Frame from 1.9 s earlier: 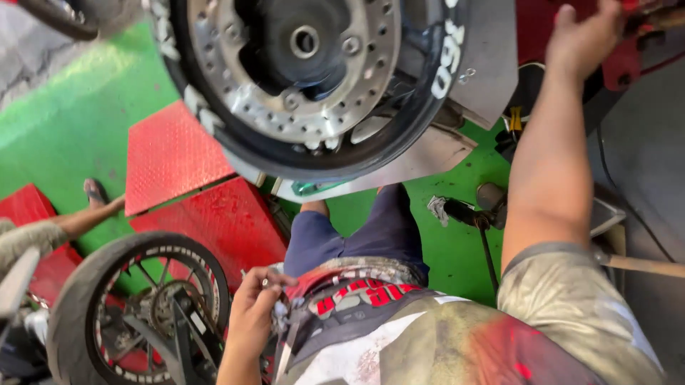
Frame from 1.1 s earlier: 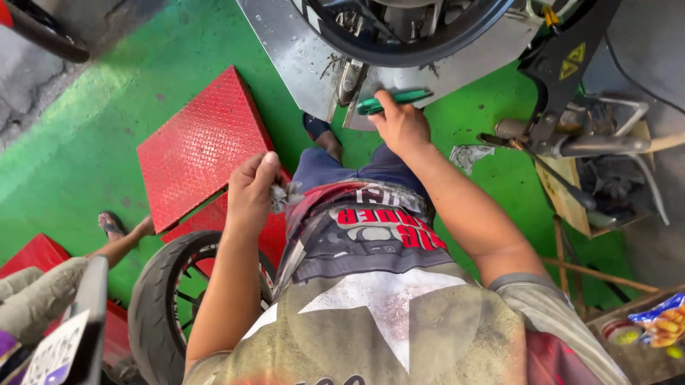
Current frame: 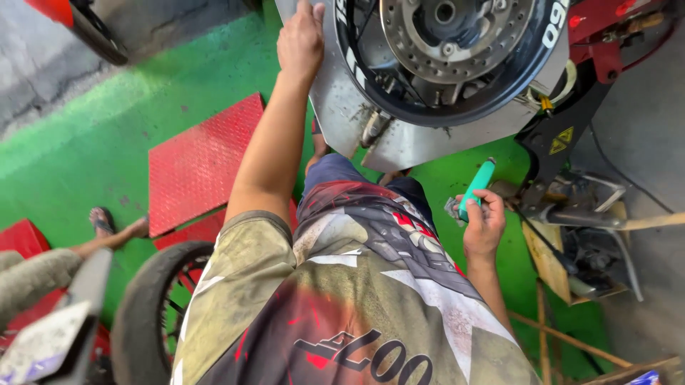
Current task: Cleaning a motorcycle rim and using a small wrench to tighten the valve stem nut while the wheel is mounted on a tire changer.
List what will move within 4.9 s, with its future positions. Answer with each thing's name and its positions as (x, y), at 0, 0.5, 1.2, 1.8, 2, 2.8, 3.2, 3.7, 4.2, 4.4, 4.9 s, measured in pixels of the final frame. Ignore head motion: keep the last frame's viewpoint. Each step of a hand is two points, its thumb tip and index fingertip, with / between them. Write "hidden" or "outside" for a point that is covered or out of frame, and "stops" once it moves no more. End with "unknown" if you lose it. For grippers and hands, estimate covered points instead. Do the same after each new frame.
green utility knife: (477, 188) (424, 189) (463, 180) (473, 159) (468, 156) (498, 152) (492, 163) (470, 155) (457, 113) (453, 110) (455, 107)
left hand: (320, 7)/(312, 17) (334, 12)/(322, 11) (321, 67)/(306, 56) (395, 133)/(415, 102) (403, 142)/(438, 101) (407, 129)/(443, 85) (408, 128)/(442, 84) (406, 128)/(440, 83) (411, 127)/(412, 101) (414, 129)/(407, 106) (415, 130)/(409, 111)
right hand: (469, 201)/(473, 195) (418, 199)/(424, 194) (443, 200)/(462, 178) (471, 184)/(482, 157) (465, 184)/(478, 148) (490, 189)/(488, 161) (489, 188)/(485, 177) (478, 171)/(478, 170) (463, 128)/(465, 104) (459, 118)/(459, 100) (462, 91)/(456, 96)

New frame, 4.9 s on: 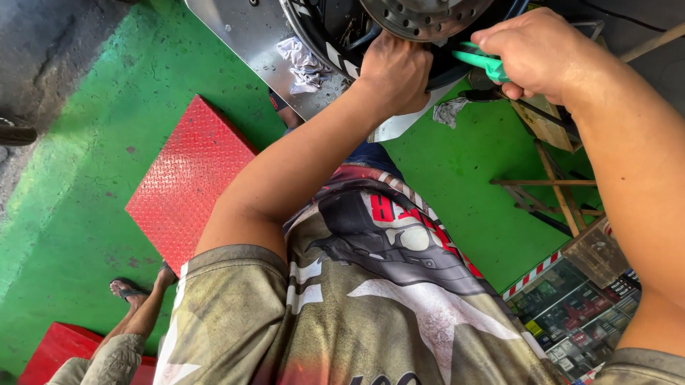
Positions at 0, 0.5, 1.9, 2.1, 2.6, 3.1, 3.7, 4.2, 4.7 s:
green utility knife: (478, 61) (477, 56) (460, 67) (458, 64) (459, 63) (450, 66) (447, 67) (457, 65) (452, 64)
left hand: (425, 91)/(409, 72) (420, 82)/(409, 72) (423, 91)/(410, 73) (425, 93)/(408, 76) (423, 89)/(409, 78) (420, 89)/(408, 81) (416, 87)/(403, 85) stops
right hand: (485, 43)/(471, 45) (490, 47)/(475, 38) (477, 58)/(467, 47) (470, 57)/(461, 48) (469, 62)/(458, 47) (471, 65)/(454, 46) (472, 73)/(468, 82) (487, 64)/(475, 76) (483, 69)/(466, 81)

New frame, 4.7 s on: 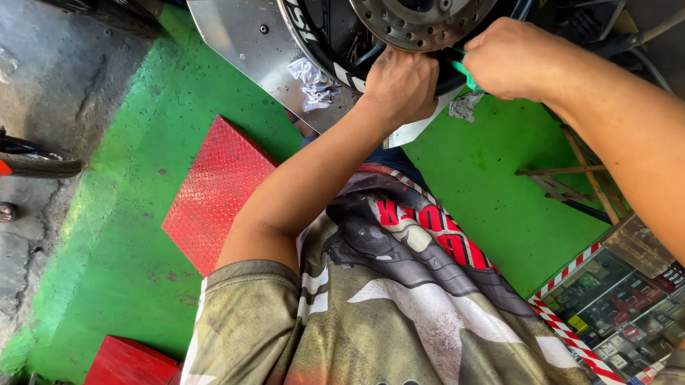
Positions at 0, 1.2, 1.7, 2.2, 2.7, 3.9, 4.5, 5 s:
green utility knife: (462, 70) (460, 73) (463, 71) (510, 61) (586, 126) (540, 44) outside outside
left hand: (423, 91)/(414, 94) (419, 91)/(413, 96) (426, 98)/(413, 93) (426, 95)/(408, 94) (430, 100)/(434, 55) (432, 61)/(422, 62) (432, 57)/(424, 59) (418, 59)/(407, 60)
right hand: (494, 71)/(478, 84) (483, 67)/(480, 85) (490, 67)/(493, 77) (532, 61)/(510, 54) (598, 136)/(582, 108) (542, 59)/(529, 53) (619, 2)/outside outside

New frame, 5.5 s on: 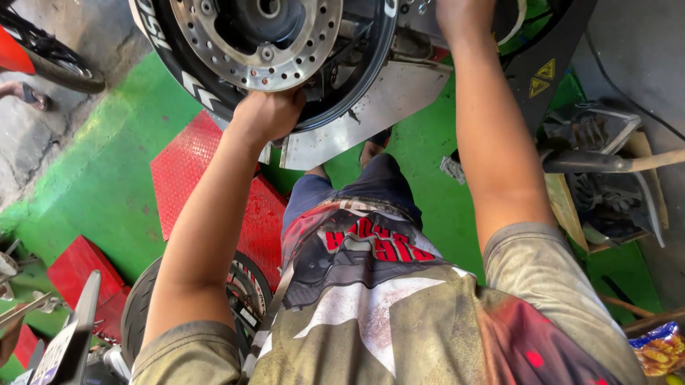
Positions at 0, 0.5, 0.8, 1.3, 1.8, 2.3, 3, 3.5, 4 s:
gray-handled screwdriver: (421, 62) (430, 64) (423, 106) (411, 177) (350, 181) (347, 173) (335, 159) (299, 146) (280, 126)
left hand: (299, 96)/(296, 93) (303, 106)/(310, 102) (300, 114)/(306, 114) (305, 124)/(306, 117) (299, 140)/(303, 125) (296, 136)/(307, 122) (296, 140)/(303, 126) (296, 139)/(303, 124) (233, 161)/(239, 150)
right hand: (419, 16)/(424, 10) (373, 81)/(387, 63) (377, 79)/(386, 74) (393, 175)/(407, 172) (341, 205)/(351, 183) (339, 200)/(348, 178) (342, 195)/(343, 157) (290, 170)/(293, 147) (266, 140)/(276, 126)

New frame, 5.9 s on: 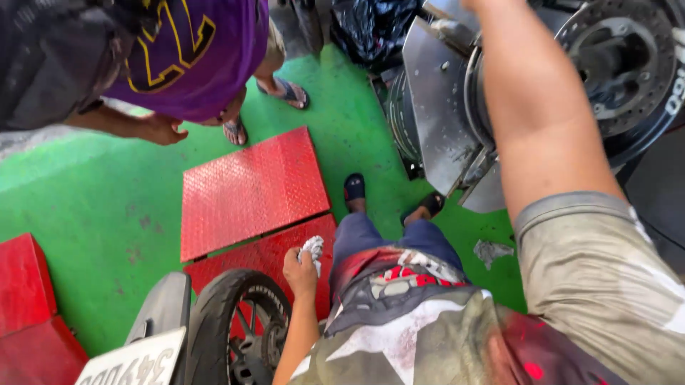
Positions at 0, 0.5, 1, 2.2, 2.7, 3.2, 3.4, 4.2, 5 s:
crumpled white rag: (312, 252) (313, 234) (319, 227) (555, 214) (520, 180) (560, 173) (559, 175) (561, 175) (555, 181)
left hand: (304, 251)/(303, 250) (304, 235)/(303, 233) (309, 226)/(310, 227) (489, 225)/(483, 218) (540, 200)/(537, 200) (576, 166)/(575, 163) (569, 160)/(565, 158) (568, 155)/(555, 155) (561, 153)/(549, 151)

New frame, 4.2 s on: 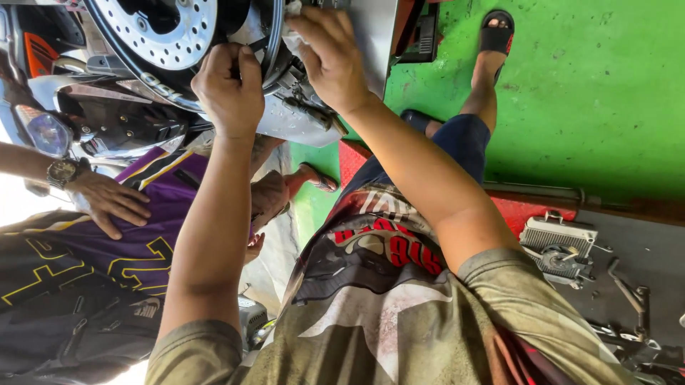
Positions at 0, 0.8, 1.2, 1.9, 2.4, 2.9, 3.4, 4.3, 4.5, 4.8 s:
crumpled white rag: (293, 32) (307, 35) (298, 36) (302, 52) (297, 29) (322, 60) (302, 29) (327, 71) (364, 72) (451, 30)
left hand: (240, 52)/(245, 64) (243, 54)/(246, 63) (247, 54)/(246, 61) (248, 54)/(248, 64) (244, 52)/(244, 62) (250, 55)/(250, 63) (240, 52)/(242, 62) (226, 125)/(213, 118) (228, 89)/(216, 83) (230, 96)/(228, 86)
right hand: (306, 34)/(295, 25) (311, 40)/(307, 17) (303, 30)/(295, 35) (306, 45)/(296, 23) (297, 34)/(288, 15) (321, 33)/(306, 52) (324, 42)/(290, 16) (321, 41)/(304, 29) (355, 45)/(343, 42) outside

